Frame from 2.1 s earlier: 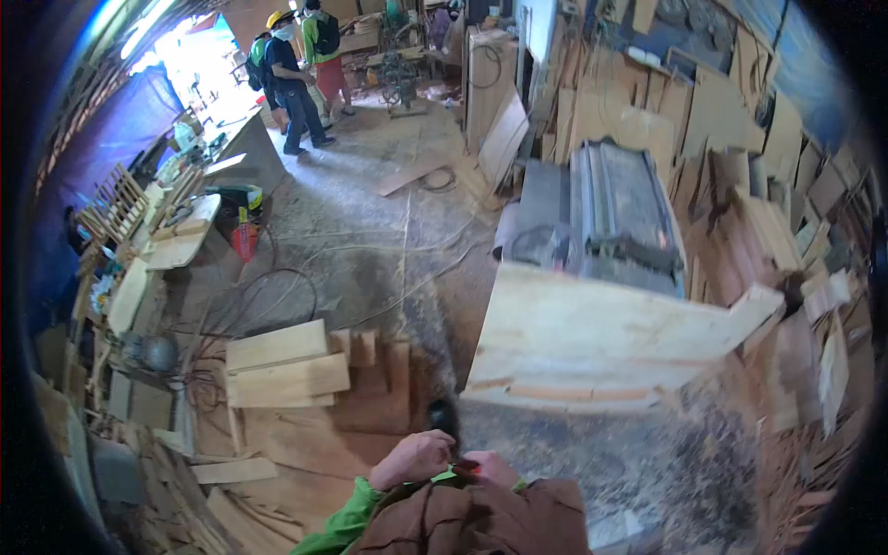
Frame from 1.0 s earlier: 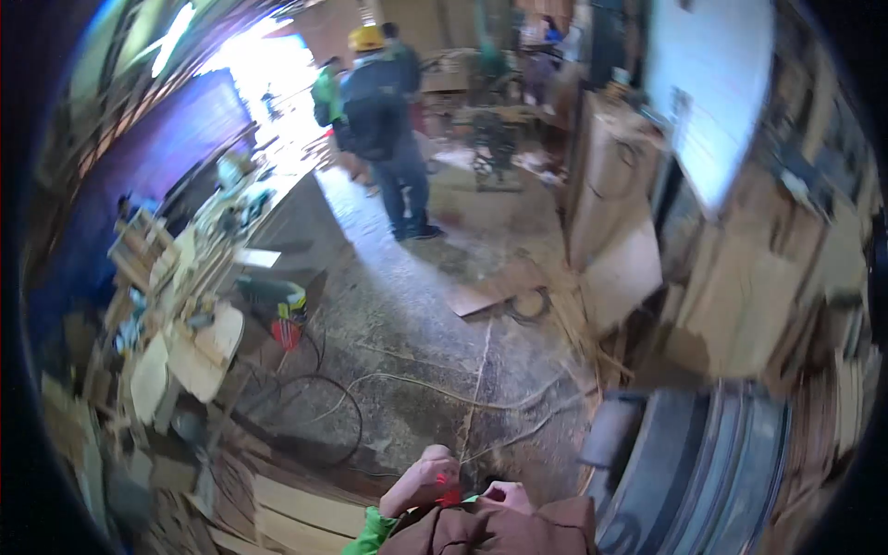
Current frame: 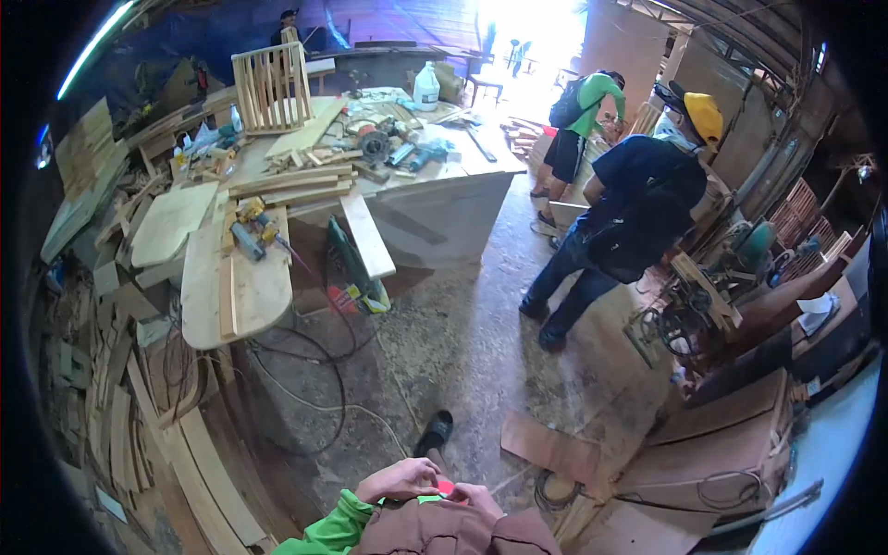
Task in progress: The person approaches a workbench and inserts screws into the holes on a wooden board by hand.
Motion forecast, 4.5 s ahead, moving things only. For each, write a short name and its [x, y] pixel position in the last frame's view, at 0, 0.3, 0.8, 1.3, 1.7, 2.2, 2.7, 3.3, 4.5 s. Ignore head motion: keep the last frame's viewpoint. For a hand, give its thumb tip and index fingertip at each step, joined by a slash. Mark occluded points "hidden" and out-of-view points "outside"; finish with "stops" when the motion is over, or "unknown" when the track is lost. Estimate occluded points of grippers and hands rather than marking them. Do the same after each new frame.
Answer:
dark metal screw: hidden [459, 384] [437, 344] [411, 312] [400, 311] [479, 247] [555, 232] hidden [537, 105]
left hand: [439, 494]/[434, 487] [457, 394]/[450, 391] [435, 340]/[433, 336] [406, 305]/[403, 304] [394, 304]/[393, 303] [480, 240]/[476, 241] [556, 224]/[555, 223] [594, 192]/[596, 192] [538, 104]/[536, 105]
right hand: [443, 503]/[449, 498] [461, 404]/[462, 401] [440, 357]/[433, 356] [413, 323]/[411, 321] [403, 322]/[401, 322] [482, 253]/[478, 255] [555, 238]/[552, 240] [594, 201]/[591, 204] [539, 106]/[538, 106]

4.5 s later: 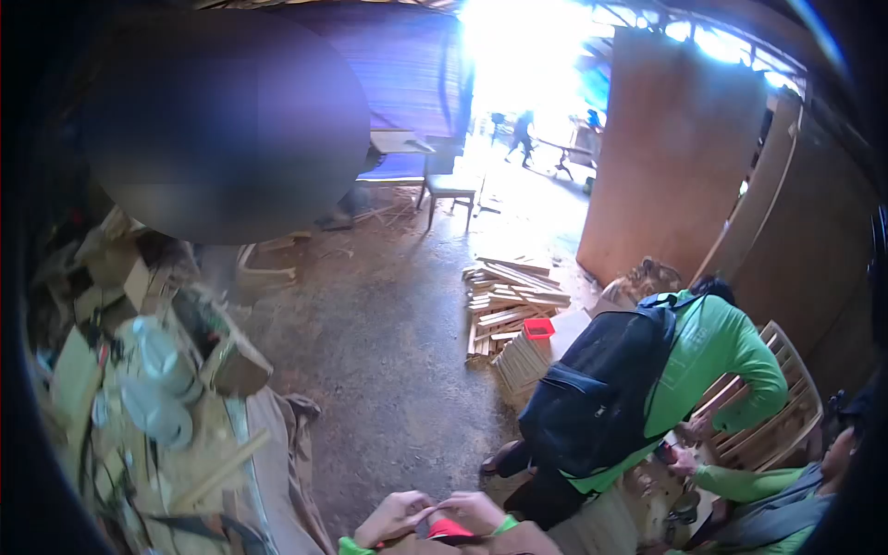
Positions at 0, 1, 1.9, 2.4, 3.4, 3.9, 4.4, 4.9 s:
dark metal screw: [436, 506] [386, 262] [401, 181] [389, 165] hidden hidden hidden hidden
left hand: [435, 510]/[433, 505] [379, 261]/[381, 263] [399, 180]/[398, 181] [388, 167]/[386, 168] [363, 189]/[358, 191] [359, 188]/[358, 191] [366, 208]/[365, 213] [325, 234]/[326, 239]
right hand: [443, 512]/[440, 505] [388, 259]/[387, 264] [405, 180]/[404, 182] [417, 130]/[416, 128] [358, 137]/[356, 137] [339, 140]/[337, 141] [314, 155]/[311, 156] [293, 198]/[291, 201]

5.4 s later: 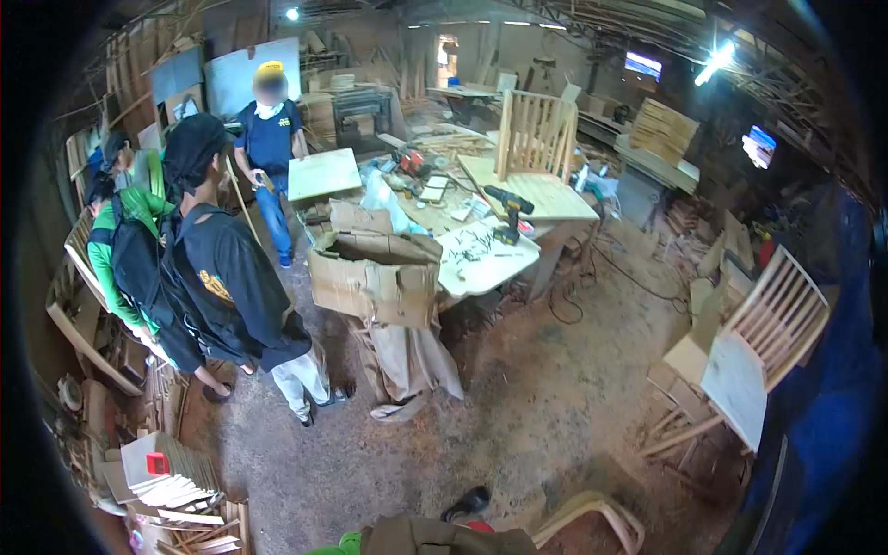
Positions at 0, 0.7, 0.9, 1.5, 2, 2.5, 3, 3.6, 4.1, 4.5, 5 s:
left hand: [396, 518]/[391, 518] [443, 418]/[437, 424] [460, 352]/[453, 357] [499, 270]/[496, 270] [509, 261]/[504, 263] [473, 281]/[457, 279] [485, 280]/[455, 279] stops
right hand: [529, 501]/[530, 500] [547, 405]/[547, 408] [563, 372]/[564, 375] [529, 309]/[529, 310] [508, 277]/[508, 283] [502, 271]/[501, 274] [495, 271]/[498, 275] stops

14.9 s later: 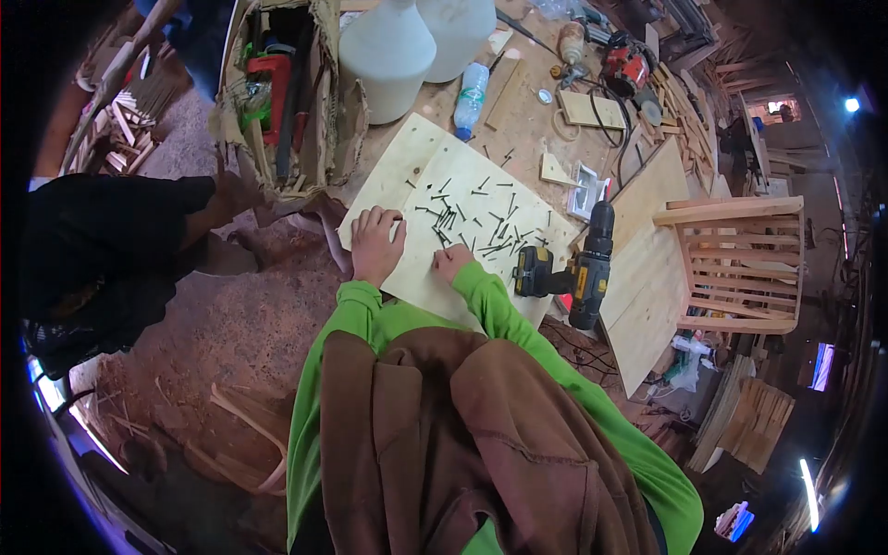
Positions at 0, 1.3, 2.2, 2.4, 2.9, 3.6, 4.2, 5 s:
dark metal screw: [436, 254] [434, 268] [433, 242] [423, 218] [416, 233] [420, 238] [419, 241] [455, 273]
dark metal screw: [398, 221] [395, 218] hidden hidden [397, 233] [398, 237] [405, 234] [446, 268]
left hand: [402, 226]/[397, 219] [399, 223]/[392, 219] [397, 228]/[392, 221] [399, 231]/[397, 221] [408, 232]/[404, 221] [412, 239]/[410, 231] [413, 238]/[408, 228] [455, 272]/[450, 265]
right hand: [434, 252]/[437, 267] [435, 264]/[435, 281] [435, 240]/[431, 242] [426, 223]/[421, 221] [420, 229]/[412, 228] [423, 236]/[416, 235] [425, 240]/[415, 238] [457, 279]/[450, 273]

